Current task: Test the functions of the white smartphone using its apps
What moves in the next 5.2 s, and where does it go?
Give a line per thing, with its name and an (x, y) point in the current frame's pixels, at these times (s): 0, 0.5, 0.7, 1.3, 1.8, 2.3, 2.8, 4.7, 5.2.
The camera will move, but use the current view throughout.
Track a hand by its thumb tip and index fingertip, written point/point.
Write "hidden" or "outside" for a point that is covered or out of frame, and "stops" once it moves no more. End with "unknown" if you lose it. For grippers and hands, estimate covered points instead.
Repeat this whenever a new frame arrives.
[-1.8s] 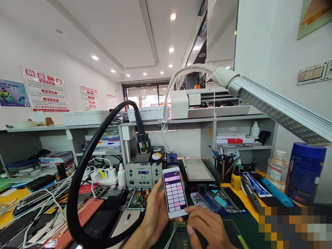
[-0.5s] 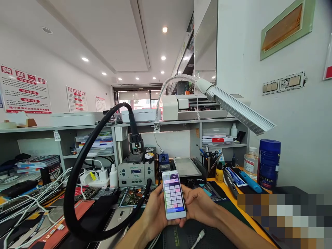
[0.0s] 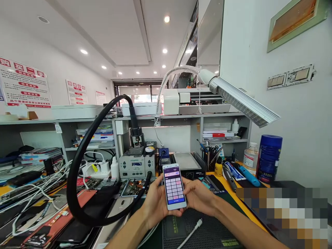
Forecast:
right hand: (184, 194)/(170, 180) (178, 192)/(170, 184) (177, 187)/(170, 182) (178, 191)/(171, 187) (179, 203)/(170, 189) (179, 178)/(170, 187) (178, 182)/(171, 188) unknown

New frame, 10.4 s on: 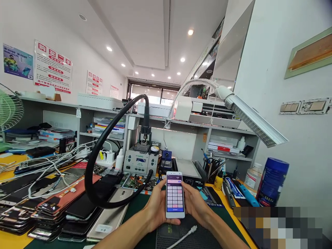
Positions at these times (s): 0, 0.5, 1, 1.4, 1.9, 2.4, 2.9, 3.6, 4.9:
right hand: (181, 181)/(170, 188) (177, 192)/(171, 186) (181, 181)/(172, 188) (183, 178)/(171, 185) (183, 180)/(171, 184) (180, 184)/(171, 191) (180, 183)/(171, 189) (179, 184)/(170, 188) (184, 177)/(170, 183)

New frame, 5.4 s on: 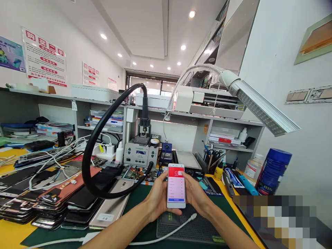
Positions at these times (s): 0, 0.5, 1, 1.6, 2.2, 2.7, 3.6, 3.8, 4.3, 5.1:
left hand: (170, 169)/(184, 183) (171, 169)/(185, 184) (170, 169)/(185, 184) (170, 170)/(185, 185) (170, 169)/(185, 186) (170, 169)/(184, 185) (169, 167)/(185, 181) (168, 166)/(184, 178) (172, 169)/(185, 184) (176, 174)/(182, 185)

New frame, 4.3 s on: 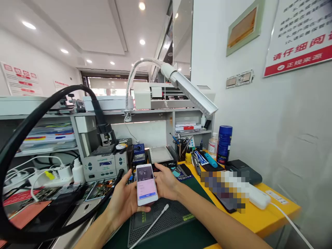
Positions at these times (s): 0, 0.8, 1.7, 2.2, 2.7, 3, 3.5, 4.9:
left hand: (137, 171)/(154, 182) (142, 175)/(153, 183) (138, 173)/(153, 180) (144, 184)/(152, 183) (143, 182)/(152, 183) (141, 178)/(151, 181) stops
right hand: (155, 163)/(143, 178) (152, 167)/(143, 180) (151, 167)/(142, 180) (148, 178)/(141, 181) (147, 175)/(140, 184) (148, 173)/(140, 183) (148, 174)/(141, 184) (146, 179)/(142, 182)

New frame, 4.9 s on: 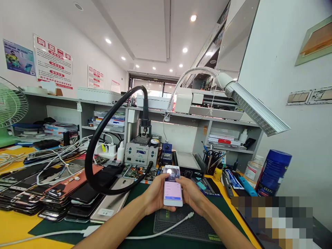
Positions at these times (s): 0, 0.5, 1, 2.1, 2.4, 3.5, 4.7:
right hand: (175, 178)/(171, 180) (175, 178)/(172, 180) (176, 179)/(171, 179) (177, 185)/(170, 179) (177, 186)/(170, 178) (174, 188)/(169, 179) (176, 185)/(170, 179)

